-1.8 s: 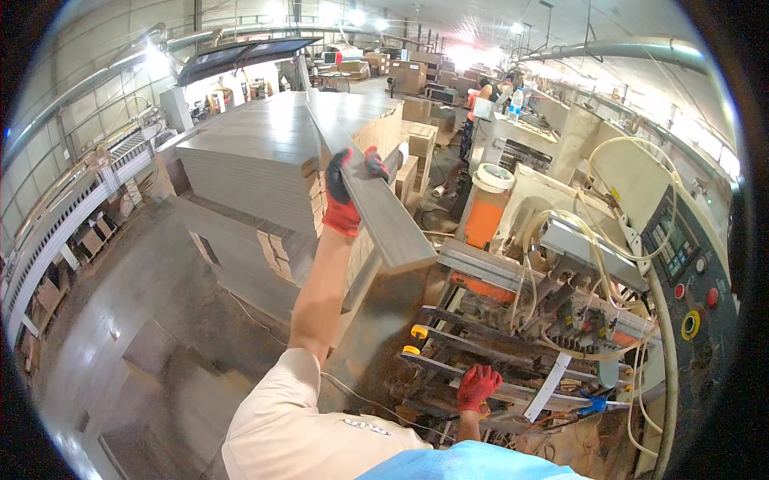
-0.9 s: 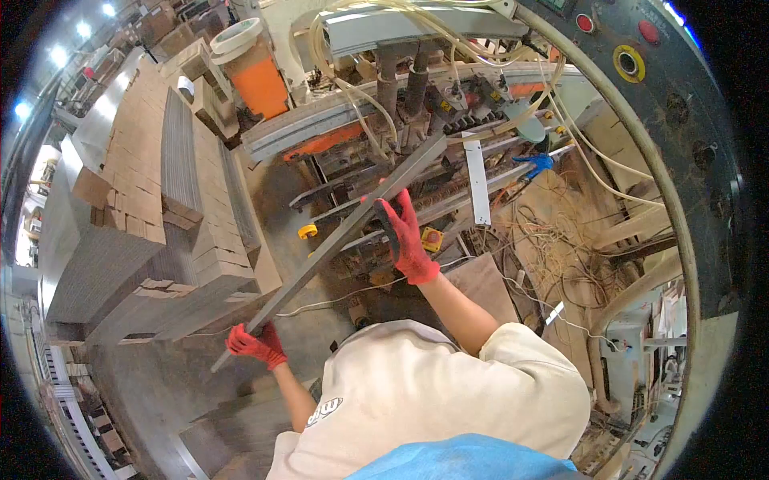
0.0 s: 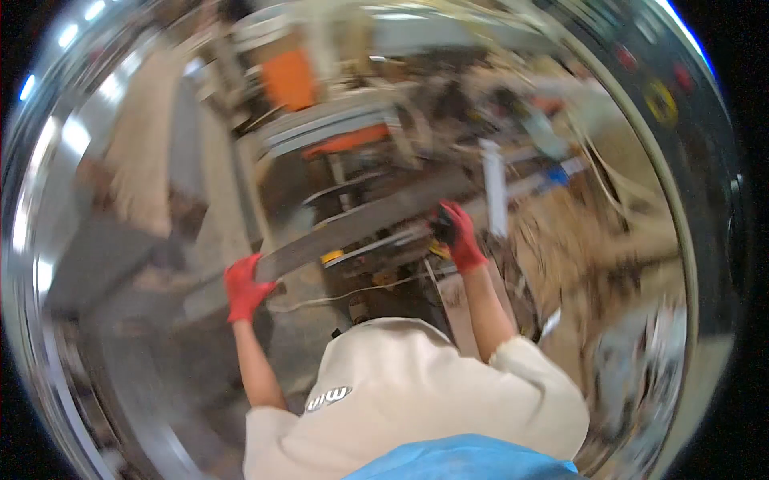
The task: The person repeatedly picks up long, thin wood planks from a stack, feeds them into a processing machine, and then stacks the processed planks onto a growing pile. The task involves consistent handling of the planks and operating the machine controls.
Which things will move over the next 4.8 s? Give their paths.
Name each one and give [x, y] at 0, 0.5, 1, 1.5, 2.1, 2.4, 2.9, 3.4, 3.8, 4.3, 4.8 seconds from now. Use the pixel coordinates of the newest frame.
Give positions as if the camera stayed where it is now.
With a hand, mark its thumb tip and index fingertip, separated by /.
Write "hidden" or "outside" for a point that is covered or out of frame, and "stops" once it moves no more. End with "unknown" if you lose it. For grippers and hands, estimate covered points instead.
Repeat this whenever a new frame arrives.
long thin grey wood plank: [330, 235] [317, 183] [302, 183] [312, 181] [328, 176] stops
short white board with holes and slot: [494, 188] [494, 199] [472, 187] stops
left hand: [273, 281]/[260, 256] [263, 220]/[255, 201] [261, 211]/[257, 193] [259, 218]/[253, 199] [281, 207]/[274, 192] [281, 205]/[274, 190] [277, 204]/[272, 187] [284, 204]/[275, 190] [283, 203]/[274, 191] [281, 203]/[274, 189] [281, 200]/[277, 181]
right hand: [446, 206]/[438, 204] [487, 218]/[490, 212] [477, 216]/[482, 206] [474, 216]/[482, 212] [483, 205]/[476, 221] [478, 211]/[480, 210] [478, 211]/[480, 206] [478, 212]/[481, 206] [475, 217]/[479, 207] [470, 218]/[478, 203] [476, 214]/[480, 202]

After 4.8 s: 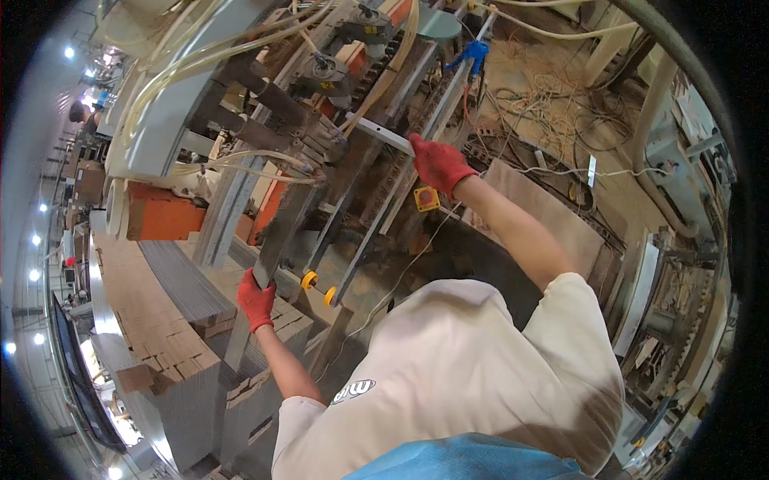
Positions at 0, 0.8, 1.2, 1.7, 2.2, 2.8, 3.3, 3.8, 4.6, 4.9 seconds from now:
long thin grey wood plank: [284, 228] [267, 271] [319, 275] [391, 359] [448, 449] outside [521, 479] [525, 477] outside outside
short white board with holes and slot: [392, 139] [425, 116] [416, 124] stops
left hand: [270, 281]/[255, 270] [278, 277]/[258, 261] [321, 326]/[296, 319] [415, 439]/[406, 449] [504, 410]/[513, 420] [548, 452]/[558, 454] [552, 449]/[564, 454] [562, 437]/[578, 438] outside outside
right hand: [420, 155]/[415, 140] [437, 118]/[435, 129] [441, 148]/[442, 149] [365, 304]/[365, 298] [357, 290]/[330, 289] [380, 308]/[357, 302] [391, 318]/[366, 320] [437, 299]/[417, 297] [342, 245]/[338, 233] [330, 234]/[332, 224]

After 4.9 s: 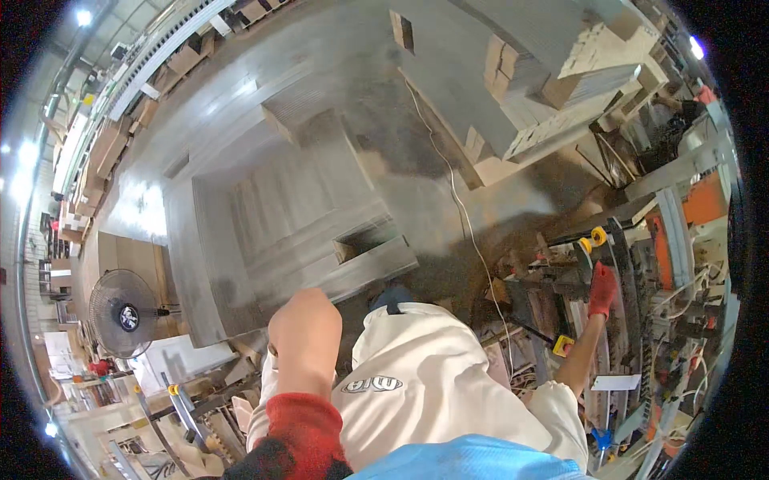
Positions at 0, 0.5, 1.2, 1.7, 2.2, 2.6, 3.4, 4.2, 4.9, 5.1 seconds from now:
long thin grey wood plank: hidden hidden hidden outside hidden [666, 70] [597, 267] [617, 217] stops
short white board with holes and slot: [615, 383] [615, 383] [615, 383] [615, 383] [615, 383] [615, 383] [615, 383] [613, 374] [620, 360] [618, 365]
left hand: [308, 316]/[259, 289] [447, 349]/[411, 322] [628, 85]/[613, 32] [620, 5]/outside [631, 48]/[622, 28] [652, 77]/[660, 71] [533, 181]/[552, 168] [578, 161]/[587, 151] [587, 176]/[597, 165] [589, 179]/[598, 168]
right hand: [598, 263]/[598, 266] [595, 259]/[592, 265] [588, 263]/[587, 275] [589, 265]/[588, 277] [591, 264]/[588, 278] [592, 264]/[590, 276] [611, 323]/[612, 330] [590, 372]/[594, 377] [598, 369]/[605, 375] [597, 372]/[600, 377]

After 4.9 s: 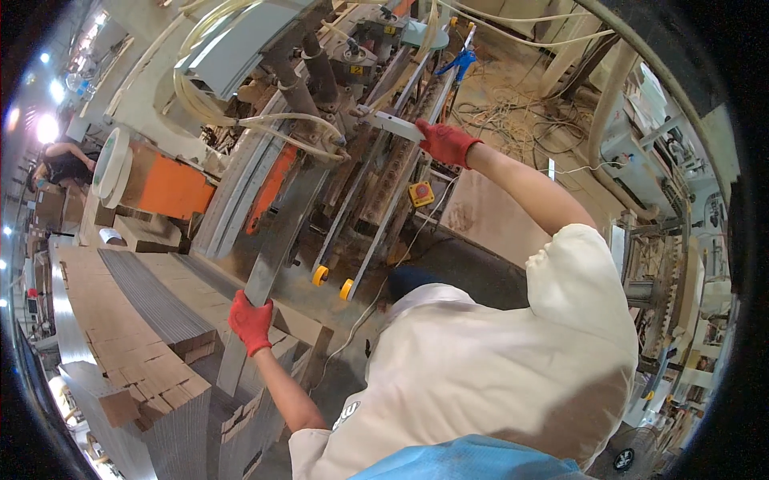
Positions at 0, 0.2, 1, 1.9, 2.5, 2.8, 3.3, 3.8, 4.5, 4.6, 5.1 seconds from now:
short white board with holes and slot: [401, 128] [407, 127] [397, 128] [400, 131] [400, 131] [399, 129] [395, 130] [417, 149] [438, 185] stops
right hand: [422, 144]/[419, 126] [427, 145]/[425, 130] [420, 145]/[413, 131] [424, 143]/[420, 138] [424, 151]/[420, 134] [419, 138]/[418, 137] [416, 140]/[416, 137] [425, 164]/[419, 155] [461, 227]/[447, 213] stops

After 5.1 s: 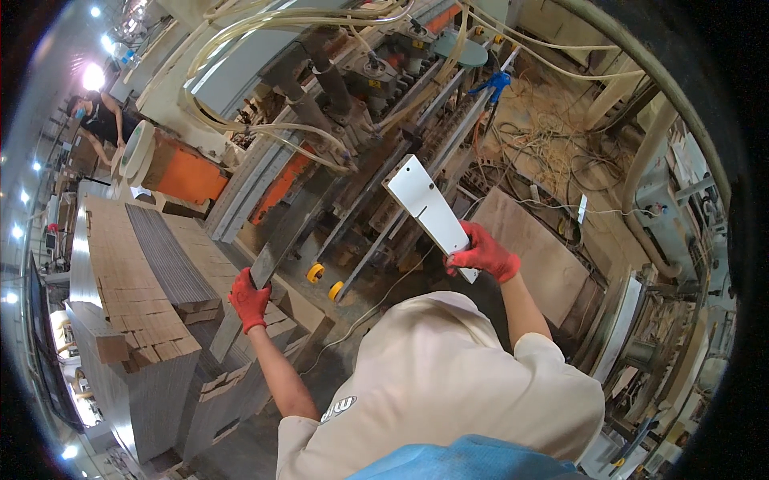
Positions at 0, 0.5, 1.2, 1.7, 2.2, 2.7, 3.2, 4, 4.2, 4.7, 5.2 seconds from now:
short white board with holes and slot: [433, 212] [439, 222] [432, 229] [429, 230] [429, 230] [428, 229] [420, 234] [420, 229] [421, 228] [420, 229] [422, 223]
right hand: [449, 262]/[440, 243] [463, 261]/[436, 248] [458, 258]/[428, 257] [456, 256]/[425, 257] [455, 255]/[419, 253] [455, 256]/[425, 256] [445, 260]/[411, 255] [447, 250]/[414, 255] [446, 249]/[414, 254] [442, 252]/[409, 250] [429, 240]/[413, 235]

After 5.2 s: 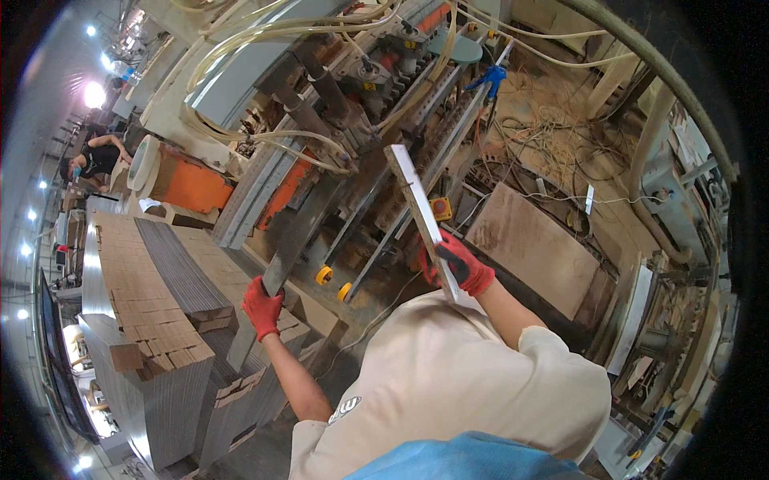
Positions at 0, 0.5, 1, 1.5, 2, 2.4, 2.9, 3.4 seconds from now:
long thin grey wood plank: [291, 244] [314, 257] [349, 310] [389, 389] [449, 454] [513, 459] [507, 466] [504, 450]
short white board with holes and slot: [425, 220] [446, 134] stops
left hand: [280, 290]/[263, 279] [300, 320]/[279, 312] [327, 387]/[312, 399] [403, 463]/[388, 475] [510, 425]/[515, 440] [520, 440]/[531, 445] [522, 443]/[534, 448] [532, 418]/[557, 407]
right hand: [433, 237]/[418, 233] [444, 137]/[464, 120] [397, 211]/[404, 174] [365, 218]/[354, 220] [346, 371]/[339, 370] [405, 445]/[402, 442] [419, 385]/[416, 385] [444, 353]/[439, 350]

